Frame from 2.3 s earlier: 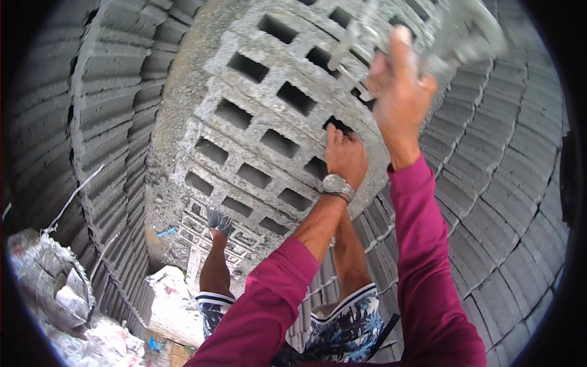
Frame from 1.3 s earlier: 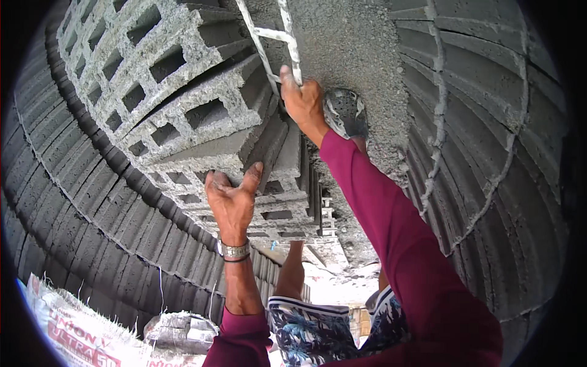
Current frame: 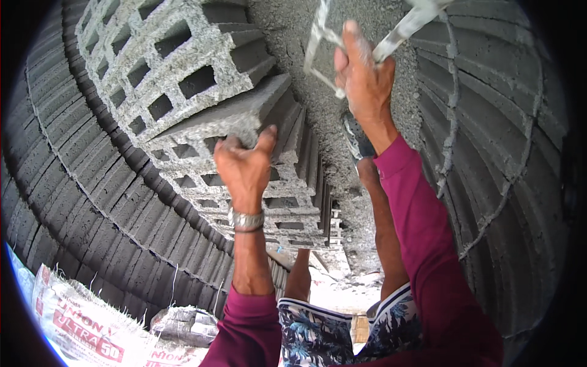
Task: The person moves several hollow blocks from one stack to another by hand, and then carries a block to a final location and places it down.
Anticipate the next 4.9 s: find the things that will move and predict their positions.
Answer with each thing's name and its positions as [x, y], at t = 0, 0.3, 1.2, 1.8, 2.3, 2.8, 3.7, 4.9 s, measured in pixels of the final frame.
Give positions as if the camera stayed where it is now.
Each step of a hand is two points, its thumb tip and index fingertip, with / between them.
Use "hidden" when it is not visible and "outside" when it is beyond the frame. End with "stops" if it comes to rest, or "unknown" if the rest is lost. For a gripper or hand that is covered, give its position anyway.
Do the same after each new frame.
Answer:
ladder-shaped metal frame: [358, 32] [341, 18] [429, 57] [346, 29] hidden hidden [133, 345] [133, 345]
gray hollow concrete block: [268, 240] [268, 240] [268, 240] [268, 240] [268, 240] [268, 240] [208, 147] [336, 266]
gray hollow concrete block: [218, 136] [210, 145] [240, 147] [154, 346] stops
left hand: [267, 125]/[246, 149] [262, 144]/[236, 177] [323, 151]/[300, 145] [252, 216]/[242, 212] [241, 172]/[234, 170] [289, 117]/[272, 113] [219, 155]/[208, 161] [348, 276]/[328, 275]
right hand: [346, 26]/[338, 54] [330, 13]/[313, 42] [408, 104]/[402, 124] [375, 89]/[392, 81] [360, 148]/[373, 143] [340, 128]/[353, 119] [353, 310]/[351, 310] [370, 314]/[402, 277]

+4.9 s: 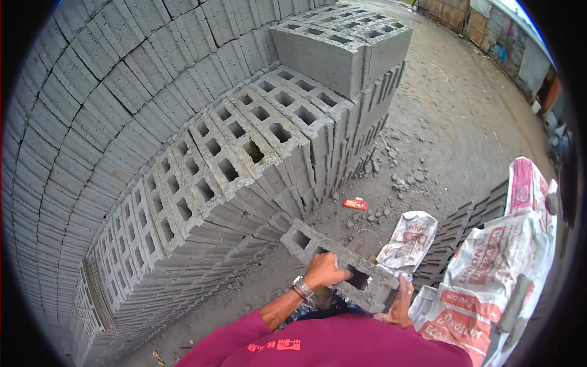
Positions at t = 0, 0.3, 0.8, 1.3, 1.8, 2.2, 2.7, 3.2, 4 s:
gray hollow concrete block: [338, 266] [385, 233] [386, 156] [372, 140] [374, 126] [362, 114] stops
left hand: [349, 276]/[329, 275] [396, 251]/[386, 239] [401, 178]/[395, 166] [383, 145]/[377, 137] [380, 125]/[371, 109] [182, 304]/[180, 299] outside [189, 348]/[193, 353] [197, 347]/[201, 353]
right hand: [370, 314]/[402, 277] [388, 311]/[426, 296] [388, 244]/[403, 228] [378, 209]/[392, 200] [379, 184]/[422, 181] [379, 250]/[385, 248] [295, 287]/[297, 286] [277, 321]/[286, 319] [309, 354]/[321, 354]

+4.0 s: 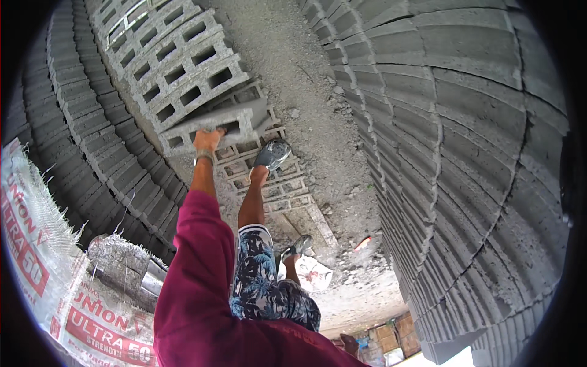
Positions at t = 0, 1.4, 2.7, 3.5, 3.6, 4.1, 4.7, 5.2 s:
gray hollow concrete block: [213, 131] outside [462, 351] [464, 350] [465, 349] [465, 344] stops
left hand: [228, 132]/[216, 136] outside [457, 352]/[465, 350] [458, 349]/[468, 349] [459, 349]/[469, 348] [461, 346]/[471, 338] [346, 305]/[342, 295] [236, 200]/[228, 197]
right hand: [342, 338]/[340, 338] [387, 361]/[394, 362] [445, 344]/[430, 359] [437, 358]/[431, 352] [437, 357]/[432, 352] [437, 353]/[434, 354] [313, 308]/[310, 304] [392, 305]/[389, 300]

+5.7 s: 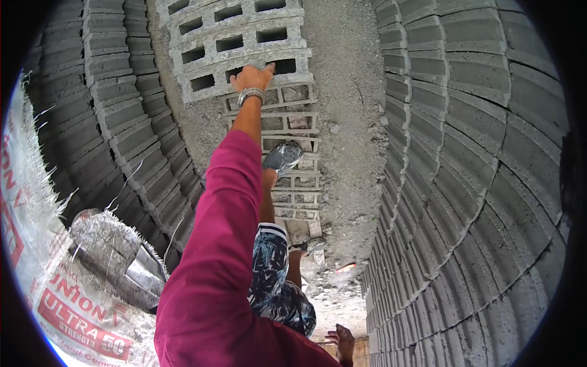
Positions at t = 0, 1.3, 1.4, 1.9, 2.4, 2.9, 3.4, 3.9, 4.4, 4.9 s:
gray hollow concrete block: [242, 74] outside outside outside outside outside outside outside outside outside
left hand: [270, 71]/[257, 78] outside outside outside outside outside outside outside outside [212, 207]/[203, 197]
right hand: [339, 329]/[337, 326] outside outside outside outside outside outside outside outside [351, 340]/[353, 336]

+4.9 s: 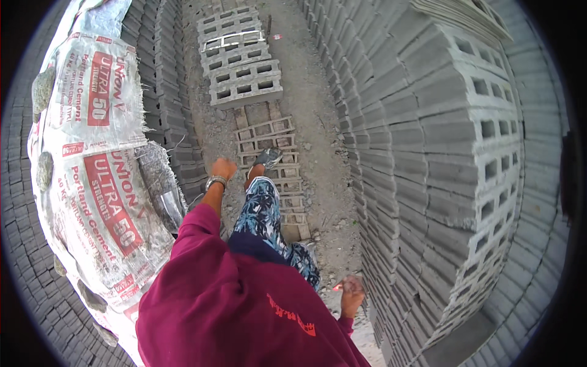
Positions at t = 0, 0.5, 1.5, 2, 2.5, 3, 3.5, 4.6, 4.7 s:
gray hollow concrete block: [244, 91] [247, 85] [350, 266] outside outside [468, 366] stops
left hand: [233, 163]/[227, 162] [265, 88]/[256, 92] [327, 250]/[306, 234] outside outside/[444, 366] [461, 352]/[474, 345] [470, 364]/[478, 361] [265, 72]/[254, 76] [264, 73]/[255, 77]
right hand: [345, 280]/[346, 278] [331, 289]/[329, 290] [313, 300]/[364, 283] [355, 364]/[379, 360] [408, 358]/outside [446, 344]/outside [434, 345]/[429, 366] [329, 245]/[331, 251] [326, 255]/[330, 263]

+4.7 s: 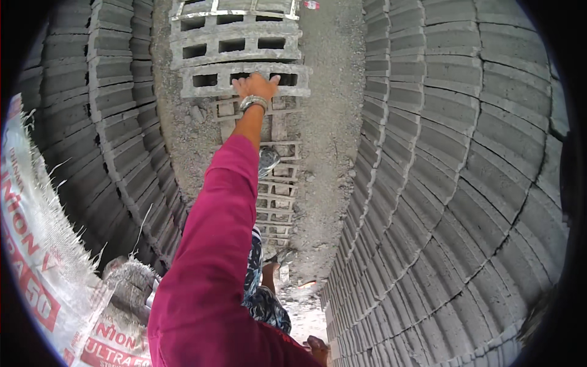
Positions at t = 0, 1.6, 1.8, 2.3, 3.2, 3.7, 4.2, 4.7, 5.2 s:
gray hollow concrete block: [244, 80] outside outside outside outside outside hidden hidden hidden
left hand: [276, 81]/[259, 83] outside outside outside [332, 336]/[334, 328] [182, 242]/[179, 237] [186, 206]/[187, 199] [165, 149]/[170, 149] [258, 77]/[257, 76]
right hand: [311, 341]/[311, 339] outside outside outside [282, 323]/[281, 321] [337, 336]/[333, 331] [404, 301]/[404, 289] [301, 74]/[303, 69] [260, 22]/[256, 11]

